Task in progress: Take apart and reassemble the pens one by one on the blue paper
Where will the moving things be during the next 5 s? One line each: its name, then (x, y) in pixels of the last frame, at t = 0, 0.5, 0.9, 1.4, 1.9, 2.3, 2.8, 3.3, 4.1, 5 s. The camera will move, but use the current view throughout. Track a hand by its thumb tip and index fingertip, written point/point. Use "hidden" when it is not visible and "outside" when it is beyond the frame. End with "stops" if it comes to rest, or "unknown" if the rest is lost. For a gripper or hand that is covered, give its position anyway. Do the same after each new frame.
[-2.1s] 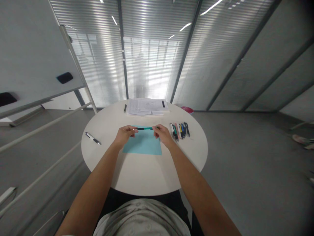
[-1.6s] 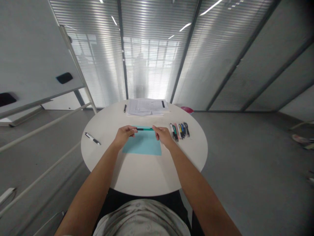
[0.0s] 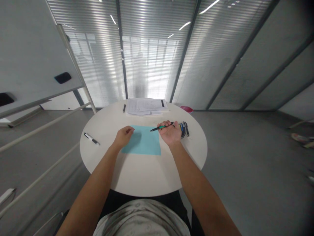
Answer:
green and black pen: (161, 127) (161, 129) (161, 130) (154, 131) (154, 132) (153, 132) (158, 130) (165, 130) (163, 126) (170, 126)
left hand: (134, 131)/(135, 131) (136, 135)/(134, 137) stops
right hand: (177, 119)/(171, 125) (173, 120)/(169, 126) (170, 120)/(169, 125) (161, 120)/(152, 128) (149, 132)/(147, 133) (148, 133)/(146, 136) (154, 130)/(151, 132) (172, 120)/(169, 127) (162, 123)/(162, 118) (167, 132)/(166, 127)

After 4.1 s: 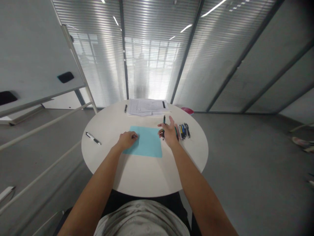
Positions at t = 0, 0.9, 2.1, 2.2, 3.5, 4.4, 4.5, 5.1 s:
green and black pen: (164, 128) (171, 128) hidden hidden (171, 132) stops
white pen barrel with black grip: (94, 138) (94, 138) (94, 138) (94, 138) (111, 134) (146, 135) (146, 135) (147, 130)
left hand: (136, 138)/(137, 138) (136, 137)/(137, 137) (136, 137)/(137, 137) (135, 136)/(136, 136) (113, 133)/(112, 129) (144, 139)/(146, 136) (144, 139)/(146, 137) (137, 128)/(138, 128)
right hand: (163, 124)/(162, 119) (168, 133)/(166, 128) (167, 130)/(165, 127) (164, 130)/(161, 126) (152, 138)/(149, 137) (147, 134)/(148, 139) (147, 134)/(149, 139) (154, 127)/(154, 130)

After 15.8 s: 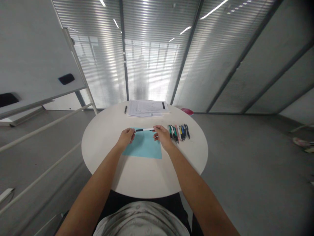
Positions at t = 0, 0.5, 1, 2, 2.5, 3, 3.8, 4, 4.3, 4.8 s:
white pen barrel with black grip: (147, 130) (148, 130) (151, 129) (150, 131) (150, 131) (153, 130) (158, 129) (155, 132) (155, 130) (159, 128)
thin pen refill: hidden hidden (139, 127) (138, 134) stops
right hand: (154, 128)/(154, 128) (156, 128)/(156, 128) (158, 127)/(158, 128) (158, 128)/(157, 129) (158, 128)/(157, 129) (162, 126)/(161, 127) (165, 125)/(164, 127) (161, 128)/(161, 129) (161, 126)/(160, 127) (166, 123)/(165, 123)

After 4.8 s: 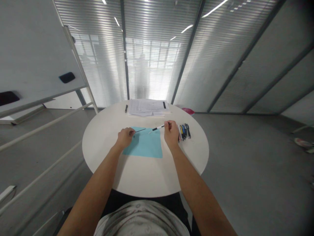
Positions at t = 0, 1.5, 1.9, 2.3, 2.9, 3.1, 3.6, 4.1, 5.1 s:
white pen barrel with black grip: (160, 127) (153, 130) (152, 130) (153, 130) (153, 131) (153, 131) (152, 130) (155, 131) (155, 131)
thin pen refill: (139, 131) (149, 128) (145, 133) stops
left hand: (134, 132)/(135, 133) (133, 132)/(134, 132) (132, 133)/(133, 132) (126, 134)/(128, 133) (128, 135)/(129, 133) stops
right hand: (166, 122)/(166, 123) (154, 131)/(154, 131) (150, 135)/(151, 136) (157, 132)/(156, 130) (158, 135)/(156, 134) (158, 135)/(156, 134) (154, 135)/(149, 131) (155, 134)/(153, 134) (155, 132)/(156, 132)

